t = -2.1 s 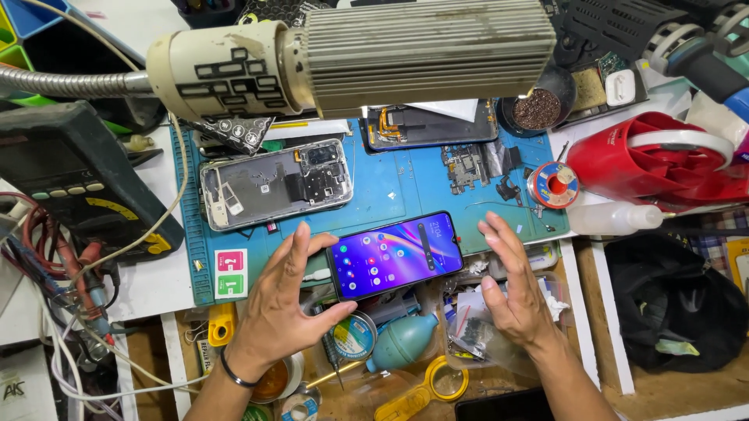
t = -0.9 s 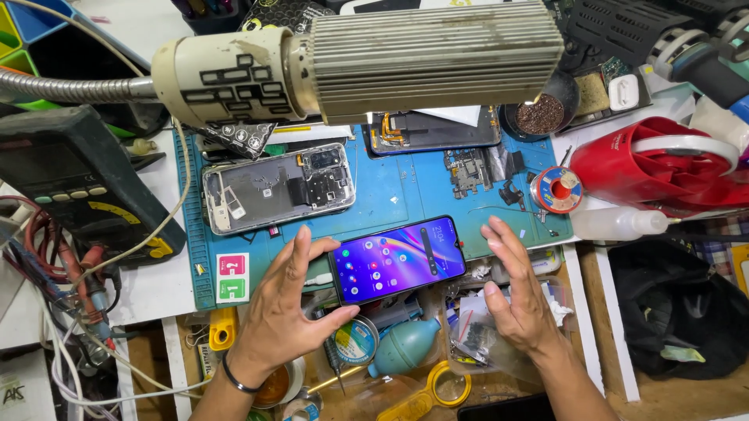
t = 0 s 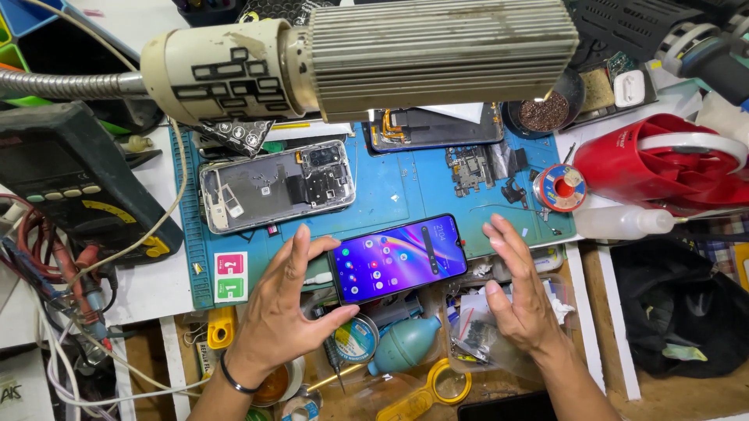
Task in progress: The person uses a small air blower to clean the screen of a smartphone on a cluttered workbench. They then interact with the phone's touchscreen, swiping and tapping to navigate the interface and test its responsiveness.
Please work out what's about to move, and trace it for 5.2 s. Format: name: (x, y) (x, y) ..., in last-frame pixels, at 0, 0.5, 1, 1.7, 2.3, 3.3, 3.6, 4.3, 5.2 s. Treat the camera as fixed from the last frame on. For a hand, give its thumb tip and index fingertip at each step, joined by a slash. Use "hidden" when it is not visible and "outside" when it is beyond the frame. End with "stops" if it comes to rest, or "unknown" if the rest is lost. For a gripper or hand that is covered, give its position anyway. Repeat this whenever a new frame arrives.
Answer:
right hand: (491, 284)/(491, 242) (490, 283)/(490, 242) (485, 284)/(467, 254) (482, 290)/(454, 262) stops

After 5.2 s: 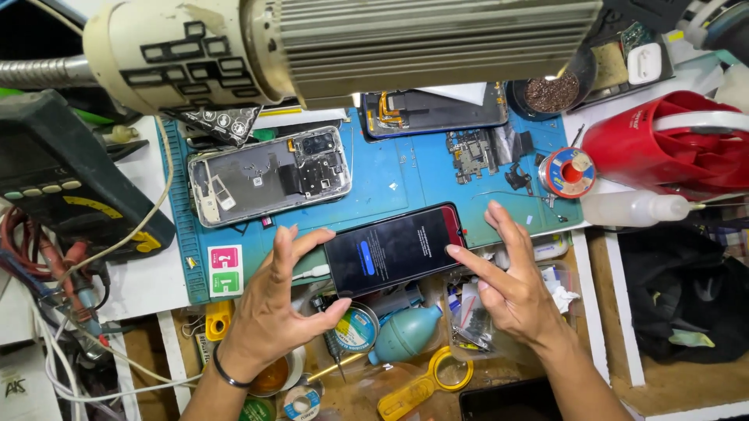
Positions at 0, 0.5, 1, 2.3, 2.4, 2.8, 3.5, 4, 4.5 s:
black smartphone with purple wallpaper: (396, 249) (396, 250) (395, 251) (384, 263) (384, 262) (384, 262) (386, 262) (394, 259) (397, 258)
left hand: (348, 298)/(280, 235) (349, 299)/(284, 231) (348, 299)/(283, 232) (341, 301)/(286, 213) (340, 300)/(285, 214) (340, 301)/(286, 214) (342, 300)/(285, 213) (341, 301)/(286, 215) (342, 300)/(288, 219)
right hand: (486, 277)/(454, 250) (487, 282)/(455, 251) (486, 277)/(461, 244) (420, 302)/(394, 234) (425, 293)/(399, 228) (419, 294)/(392, 239) (417, 288)/(405, 233) (488, 252)/(480, 214) (481, 274)/(478, 249)

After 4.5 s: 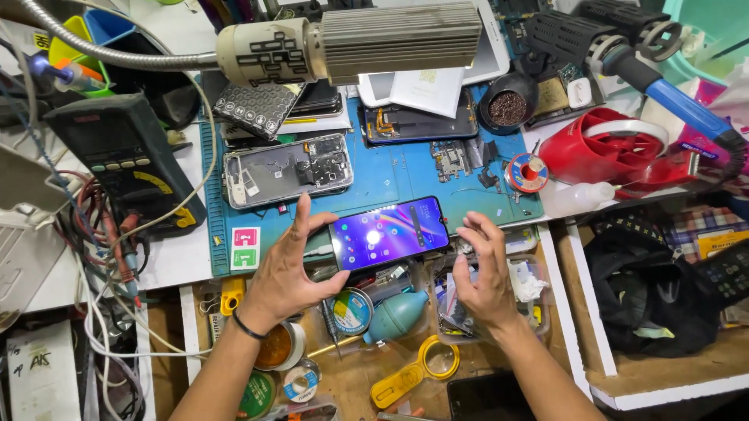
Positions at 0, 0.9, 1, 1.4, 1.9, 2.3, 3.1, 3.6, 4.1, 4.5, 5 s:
right hand: (461, 256)/(457, 231) (463, 264)/(441, 241) (463, 264)/(441, 240) (464, 264)/(441, 239) (464, 259)/(452, 237) (470, 258)/(470, 235) (465, 265)/(439, 239) stops

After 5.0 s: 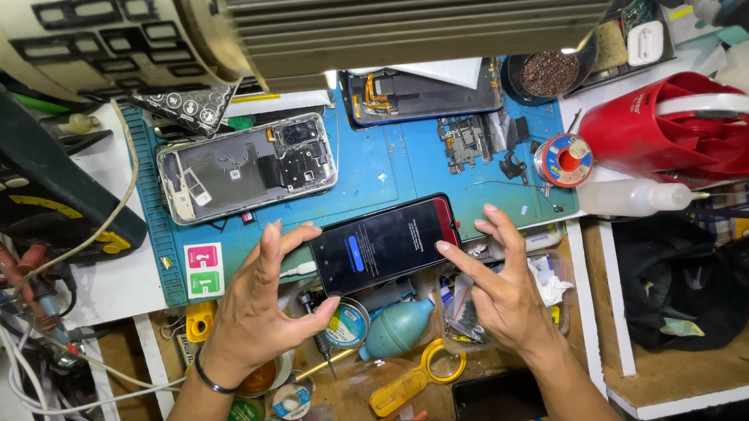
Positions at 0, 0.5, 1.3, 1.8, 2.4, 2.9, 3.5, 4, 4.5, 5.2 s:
left hand: (336, 297)/(269, 231) (337, 294)/(267, 238) (338, 296)/(257, 240) (335, 294)/(258, 233) (332, 294)/(258, 234) (327, 296)/(266, 214) (326, 298)/(270, 211) (330, 295)/(273, 212) (329, 297)/(267, 214) (327, 298)/(263, 211)
right hand: (485, 274)/(444, 246) (489, 275)/(445, 248) (487, 275)/(445, 247) (486, 277)/(443, 247) (469, 267)/(464, 222) (410, 284)/(387, 219) (408, 282)/(390, 222) (487, 257)/(486, 229) (413, 285)/(394, 213) (413, 306)/(385, 204)

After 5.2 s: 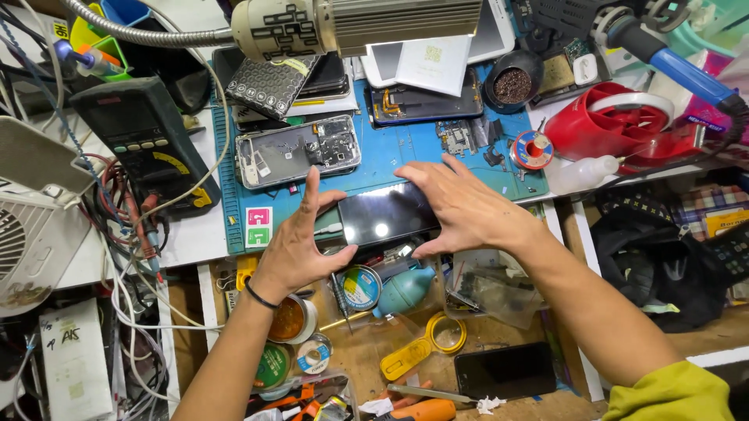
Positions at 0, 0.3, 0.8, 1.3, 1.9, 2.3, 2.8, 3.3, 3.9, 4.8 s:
black smartphone with purple wallpaper: (392, 213) (398, 210) (398, 209) (398, 204) (398, 205) (398, 205) (396, 198) stops
right hand: (418, 259)/(397, 173) (432, 240)/(446, 168) (479, 226)/(467, 204) (479, 225)/(470, 203) (481, 225)/(470, 203) (480, 225)/(470, 202) (480, 225)/(471, 204) (477, 227)/(465, 206) (475, 228)/(458, 212) (473, 228)/(458, 210)

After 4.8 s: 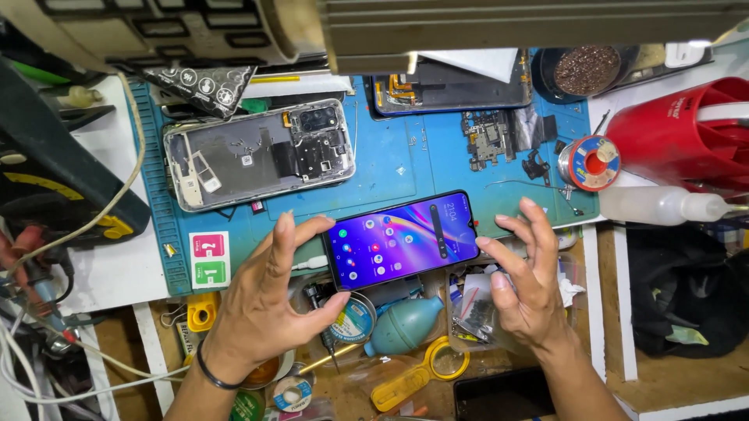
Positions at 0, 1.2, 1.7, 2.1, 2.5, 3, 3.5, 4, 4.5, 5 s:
left hand: (349, 294)/(281, 225) (348, 291)/(284, 223) (347, 290)/(284, 225) (345, 292)/(281, 228) (346, 292)/(277, 226) (346, 292)/(273, 222) (346, 292)/(274, 222) (346, 292)/(277, 222) (308, 295)/(262, 220) (302, 288)/(260, 219)
right hand: (500, 273)/(481, 244) (505, 270)/(468, 243) stops

